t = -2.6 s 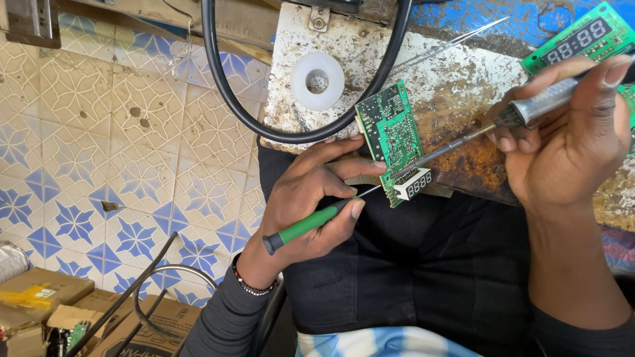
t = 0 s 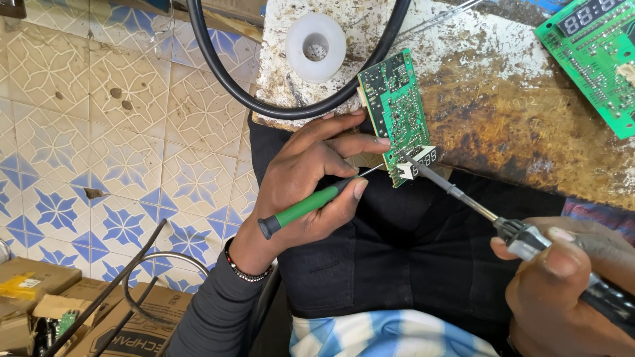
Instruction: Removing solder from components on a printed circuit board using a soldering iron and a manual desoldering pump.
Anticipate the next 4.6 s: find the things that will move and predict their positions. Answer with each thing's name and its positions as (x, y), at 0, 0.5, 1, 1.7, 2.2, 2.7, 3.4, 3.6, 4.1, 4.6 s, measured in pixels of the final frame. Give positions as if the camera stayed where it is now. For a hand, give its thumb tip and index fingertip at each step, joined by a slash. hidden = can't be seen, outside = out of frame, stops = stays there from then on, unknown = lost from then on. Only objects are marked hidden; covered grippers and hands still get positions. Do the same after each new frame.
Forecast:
soldering iron: (518, 236) (519, 236) (514, 241) (511, 240) (596, 156) (553, 100) (544, 141) (474, 137) (451, 146) (528, 126)
green-handled screwdriver: (310, 204) (313, 205) (310, 205) (309, 205) (309, 204) (331, 184) (271, 219) (298, 271) (315, 232) (397, 199)
small green circuit board with white display: (397, 116) (401, 116) (397, 117) (396, 116) (397, 117) (395, 125) (399, 92) (399, 92) (404, 110) (451, 107)
left hand: (363, 181)/(348, 180) (367, 180)/(354, 179) (366, 182)/(354, 181) (364, 183)/(351, 182) (365, 186)/(346, 181) (350, 176)/(339, 185) (240, 227)/(309, 192) (238, 270)/(319, 230) (325, 242)/(330, 206) (434, 210)/(425, 177)
right hand: (596, 267)/(578, 243) (550, 254)/(547, 271) (540, 243)/(531, 255) (551, 235)/(521, 238) outside (602, 72)/(575, 74) (555, 175)/(511, 167) (433, 178)/(440, 154) (402, 180)/(421, 162) (455, 158)/(487, 141)

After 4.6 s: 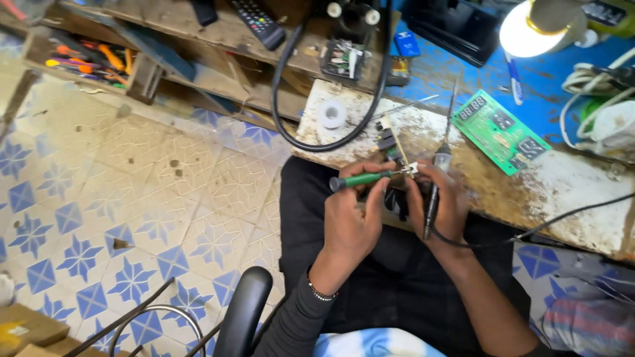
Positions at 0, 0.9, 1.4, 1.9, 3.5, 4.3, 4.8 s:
soldering iron: (442, 161) (439, 165) (423, 162) (422, 158) hidden (467, 155) (487, 174)
green-handled screwdriver: (364, 178) (379, 181) (352, 181) (331, 184) (329, 192) (325, 179) (325, 179)
small green circuit board with white display: (397, 147) (391, 150) (383, 148) (392, 144) (380, 162) (379, 142) (378, 141)
left hand: (382, 182)/(378, 169) (393, 182)/(386, 166) (368, 185)/(364, 171) (353, 184)/(343, 179) (353, 188)/(342, 186) (354, 175)/(341, 171) (353, 175)/(341, 171)
right hand: (407, 182)/(421, 168) (408, 183)/(419, 173) (399, 181)/(402, 168) (403, 181)/(400, 166) (498, 201)/(508, 231) (483, 139)/(468, 154) (512, 162)/(486, 167)

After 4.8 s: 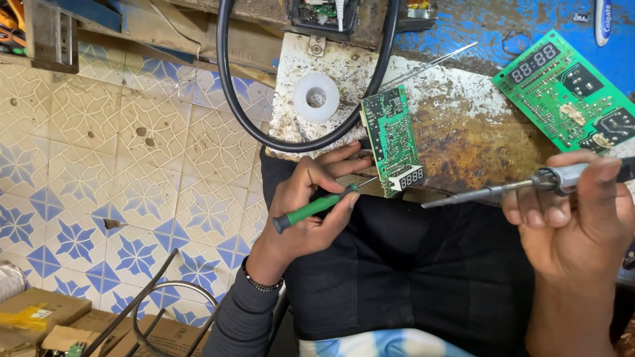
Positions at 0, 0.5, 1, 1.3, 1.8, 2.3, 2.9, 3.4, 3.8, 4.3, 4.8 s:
soldering iron: (558, 179) (579, 174) (527, 168) (519, 158) (515, 157) (512, 160) (515, 161) (516, 161) (512, 161) (499, 134) (492, 121)
small green circuit board with white display: (392, 140) (390, 140) (392, 137) (389, 134) (391, 136) (389, 140) (391, 143) (390, 143) (390, 147) (384, 164) (387, 168)
left hand: (356, 195)/(338, 192) (357, 195)/(339, 191) (358, 193)/(338, 190) (356, 192)/(338, 188) (357, 193)/(337, 190) (356, 197)/(337, 193) (356, 199)/(338, 194) (356, 199)/(337, 195) (355, 201)/(338, 197) (347, 214)/(334, 208) (348, 217)/(335, 207)
right hand: (609, 168)/(555, 165) (610, 199)/(586, 163) (555, 148)/(549, 179) (546, 131)/(529, 178) (542, 133)/(522, 184) (538, 138)/(519, 181) (539, 140)/(526, 169) (540, 140)/(522, 174) (536, 140)/(521, 176) unknown

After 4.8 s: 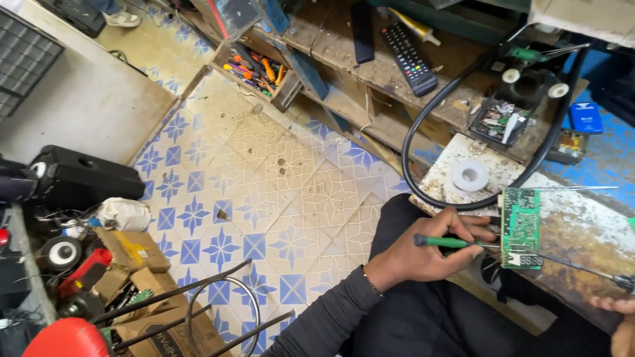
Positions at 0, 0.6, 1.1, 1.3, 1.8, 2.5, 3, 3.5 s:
soldering iron: (623, 283) outside outside outside outside outside outside outside
small green circuit board with white display: (522, 227) (529, 221) (525, 216) stops
left hand: (476, 251)/(467, 241) (484, 247)/(468, 239) (485, 244)/(471, 237) stops
right hand: (629, 315)/(619, 301) outside outside outside outside outside outside outside/(628, 341)

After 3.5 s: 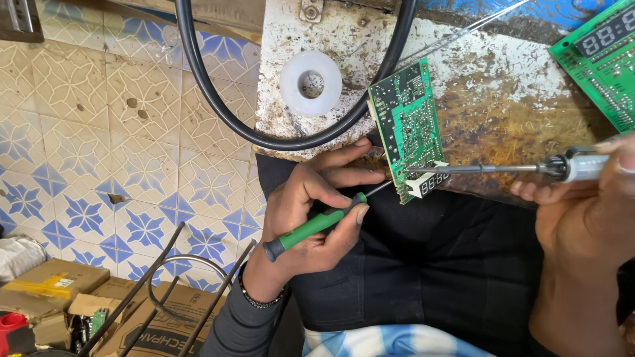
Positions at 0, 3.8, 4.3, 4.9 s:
soldering iron: (575, 166) hidden hidden (623, 125)
small green circuit board with white display: (408, 129) (418, 160) (415, 160) (416, 131)
left hand: (364, 204)/(340, 202) (364, 223)/(346, 214) (362, 226)/(345, 216) (365, 200)/(341, 201)

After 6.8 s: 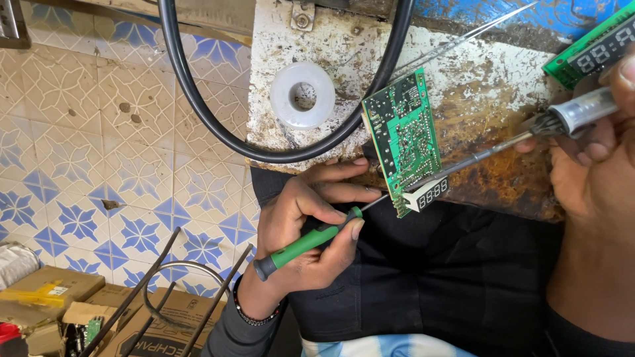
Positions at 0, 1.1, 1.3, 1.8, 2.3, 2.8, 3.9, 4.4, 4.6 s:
soldering iron: (566, 117) (570, 119) (574, 117) (570, 116) (579, 114) (574, 116) (567, 118) stops
right hand: (622, 75)/(593, 135) (626, 98)/(597, 136) (621, 113)/(604, 116) (625, 97)/(605, 142) (602, 134)/(603, 136) (632, 89)/(601, 149) (619, 77)/(602, 154) (606, 72)/(593, 137) (616, 76)/(598, 152)

